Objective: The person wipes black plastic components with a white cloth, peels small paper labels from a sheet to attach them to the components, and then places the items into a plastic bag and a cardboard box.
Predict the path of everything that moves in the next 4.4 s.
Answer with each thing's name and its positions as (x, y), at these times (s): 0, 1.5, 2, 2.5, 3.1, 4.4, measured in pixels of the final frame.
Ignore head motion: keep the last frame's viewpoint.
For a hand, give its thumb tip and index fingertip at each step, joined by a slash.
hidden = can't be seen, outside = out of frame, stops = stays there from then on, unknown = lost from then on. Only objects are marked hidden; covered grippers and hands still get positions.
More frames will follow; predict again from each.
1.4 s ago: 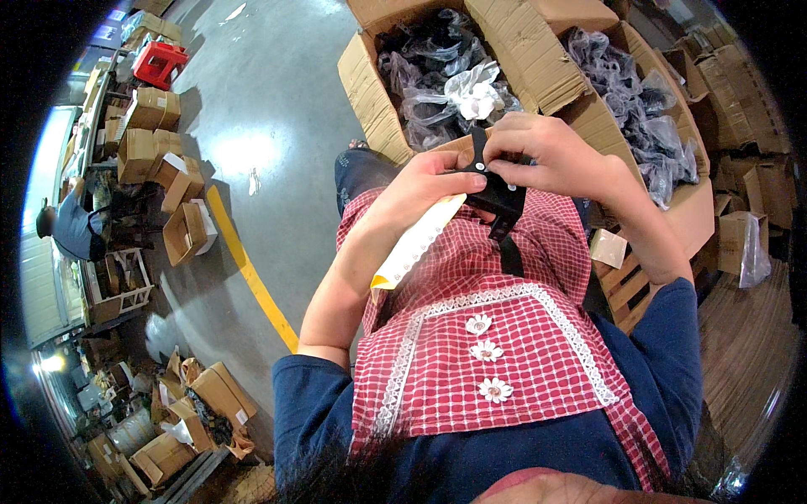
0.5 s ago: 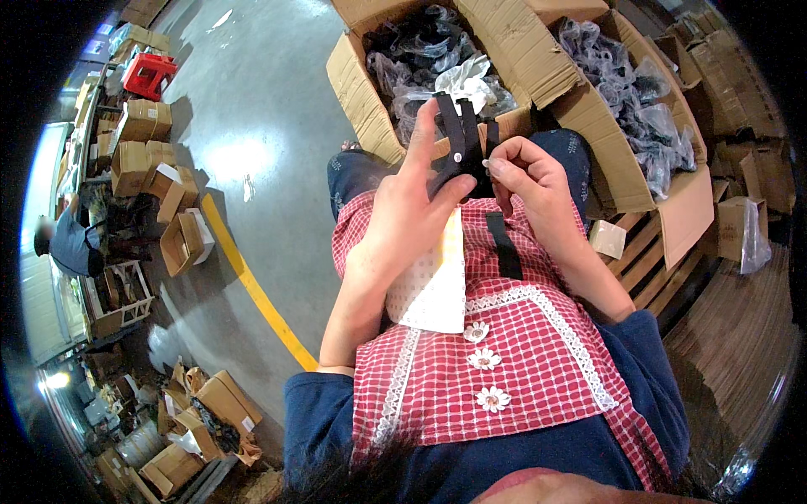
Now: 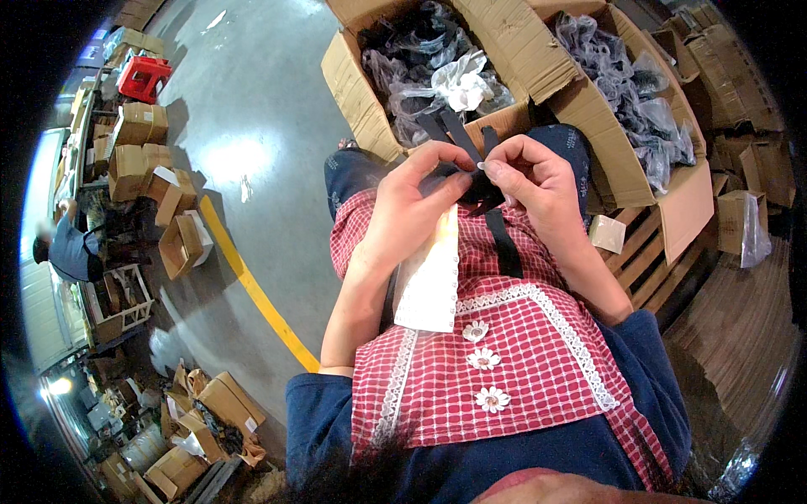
bunch of black plastic brackets: (473, 176) (464, 172) (466, 175) (480, 196) stops
sheet of small labels: (430, 277) (435, 282) (432, 286) (423, 289) (426, 286) (432, 300)
small round white label: (480, 165) hidden hidden (480, 189) hidden hidden
left hand: (464, 183)/(463, 167) (461, 181)/(463, 167) (467, 191)/(469, 174) (471, 199)/(474, 188) (473, 194)/(474, 180) (481, 211)/(474, 197)
right hand: (491, 167)/(491, 168) (488, 178)/(487, 160) (492, 188)/(492, 175) (506, 180)/(502, 170) (499, 198)/(499, 184) (500, 187)/(499, 172)

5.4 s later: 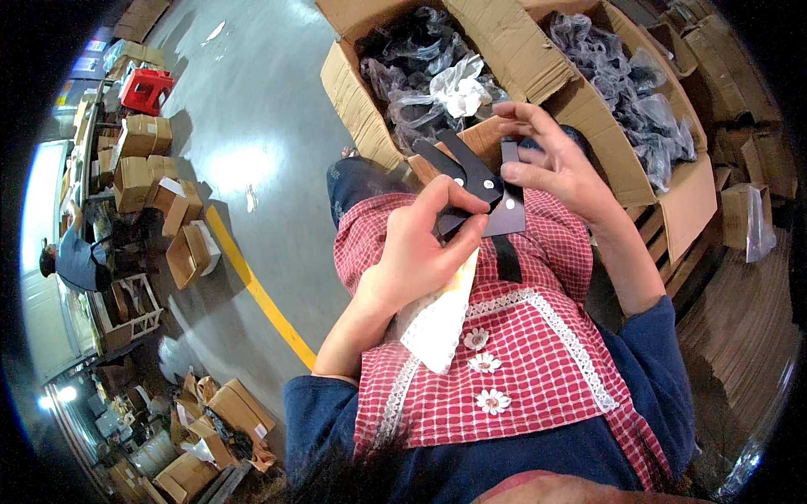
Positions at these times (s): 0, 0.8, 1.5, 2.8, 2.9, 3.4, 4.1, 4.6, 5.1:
bunch of black plastic brackets: (483, 197) (481, 190) (485, 185) (428, 146) (405, 125) (374, 116) (341, 143) (318, 163) (272, 319)
sheet of small labels: (440, 315) (436, 307) (424, 285) (448, 147) stops
left hand: (482, 222)/(476, 206) (479, 221)/(473, 209) (474, 207)/(465, 195) (441, 147)/(436, 139) (405, 120)/(406, 121) (346, 118)/(359, 111) (307, 144)/(321, 151) (299, 154)/(313, 156) (250, 317)/(264, 305)
right hand: (508, 167)/(499, 112) (510, 191)/(466, 143) (485, 173)/(462, 123) (489, 208)/(491, 206) (486, 285)/(487, 285) (522, 281)/(528, 281) (507, 289)/(512, 289) (529, 327)/(530, 321) (539, 323)/(533, 313)

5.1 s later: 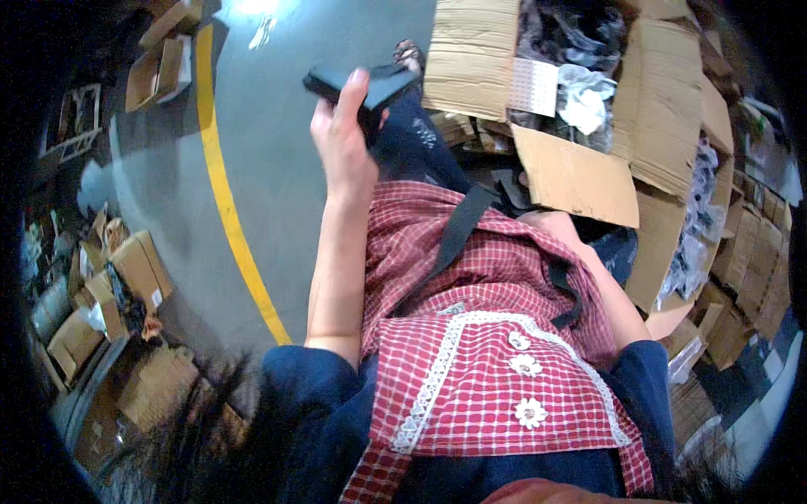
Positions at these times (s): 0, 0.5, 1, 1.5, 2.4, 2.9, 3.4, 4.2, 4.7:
bunch of black plastic brackets: (368, 91) (527, 156) (581, 175) (575, 185) (559, 134) (566, 141) (561, 151) (606, 195) (569, 204)
single black plastic bracket: (512, 193) (637, 241) (615, 214) (595, 200) hidden hidden hidden hidden hidden
left hand: (355, 75)/(361, 77) (520, 131)/(531, 131) (584, 180)/(585, 168) (573, 167)/(575, 166) (558, 137)/(556, 130) (556, 141)/(562, 130) (580, 180)/(571, 142) (548, 150)/(554, 155) (569, 171)/(570, 187)
right hand: (522, 233)/(517, 224) (685, 260)/(680, 236) (638, 185)/(629, 156) (615, 169)/(614, 156) (597, 161)/(592, 146) (592, 166)/(592, 155) (586, 172)/(583, 154) (609, 199)/(604, 148) (585, 206)/(595, 176)

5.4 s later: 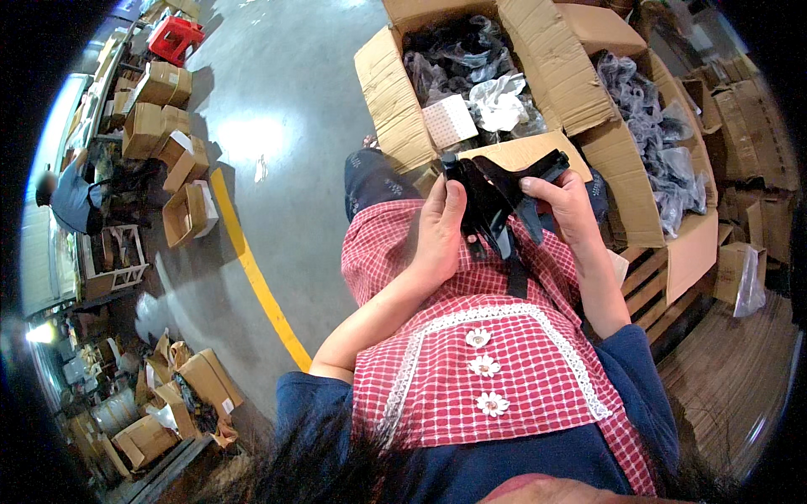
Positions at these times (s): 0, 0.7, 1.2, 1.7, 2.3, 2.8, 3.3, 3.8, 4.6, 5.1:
bunch of black plastic brackets: (494, 195) (491, 201) (498, 206) (500, 210) (502, 220) (497, 214) (500, 213) (505, 222) (483, 172) (462, 178)
left hand: (455, 180)/(474, 171) (446, 177)/(466, 173) (454, 211)/(469, 189) (477, 192)/(485, 184) (485, 217)/(478, 180) (460, 186)/(470, 175) (471, 196)/(470, 178) (459, 186)/(479, 196) (436, 167)/(456, 158) (430, 168)/(445, 151)
right hand: (524, 183)/(520, 175) (526, 190)/(521, 175) (561, 188)/(548, 173) (538, 200)/(528, 188) (531, 208)/(518, 196) (550, 216)/(541, 195) (550, 194)/(538, 178) (557, 198)/(540, 182) (555, 147)/(541, 133) (521, 178)/(503, 177)

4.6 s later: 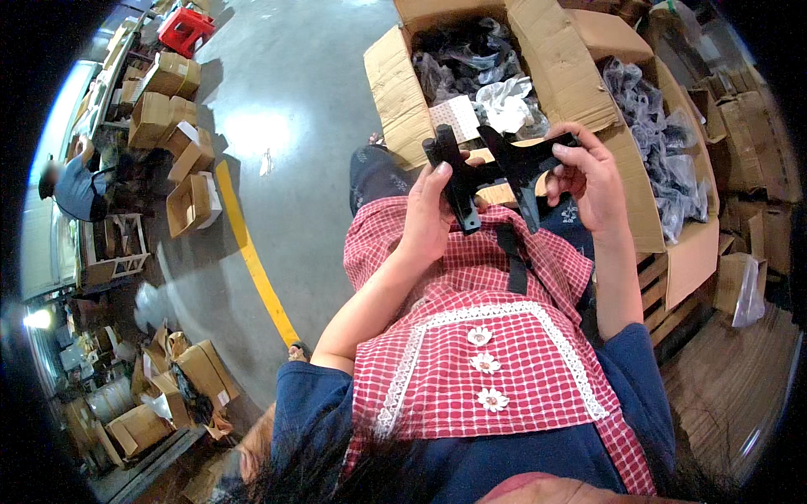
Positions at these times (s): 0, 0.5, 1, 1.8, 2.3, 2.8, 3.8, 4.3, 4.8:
bunch of black plastic brackets: (489, 171) (468, 177) (476, 187) (465, 193) (454, 202) (503, 229) (553, 198) (573, 196) (588, 209)
left hand: (444, 164)/(463, 157) (438, 166)/(452, 150) (442, 170)/(465, 164) (451, 175)/(467, 172) (461, 206)/(475, 191) (503, 240)/(515, 208) (528, 229)/(526, 219) (525, 150)/(528, 158) (537, 56)/(539, 55)
right hand: (561, 149)/(548, 136) (527, 179)/(509, 177) (545, 175)/(531, 175) (508, 230)/(500, 215) (496, 243)/(469, 200) (512, 215)/(495, 167) (574, 198)/(589, 187) (589, 206)/(589, 192) (602, 221)/(600, 206)

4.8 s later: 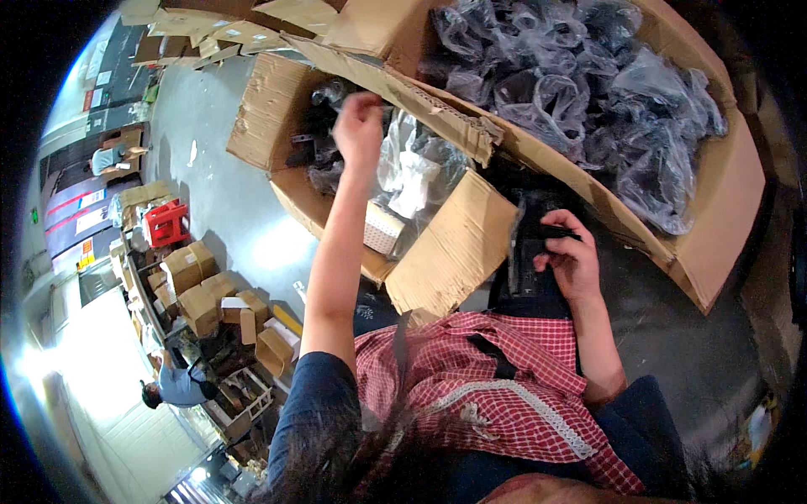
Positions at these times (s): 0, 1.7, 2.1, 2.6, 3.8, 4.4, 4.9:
bunch of black plastic brackets: (531, 239) (495, 305) (486, 273) (498, 289) (500, 237) (452, 315) (434, 344)
clear plastic bag: hidden (416, 220) (442, 238) (441, 285) (419, 253) (433, 333) (427, 341)
left hand: (379, 105)/(382, 99) (412, 253)/(420, 237) (418, 277)/(403, 246) (385, 287)/(378, 258) (408, 247)/(404, 243) (399, 306)/(401, 299) (395, 329)/(395, 319)
right hand: (553, 242)/(546, 220) (521, 294)/(488, 228) (500, 261)/(496, 238) (501, 283)/(497, 261) (526, 234)/(520, 219) (474, 305)/(464, 293) (454, 337)/(429, 337)

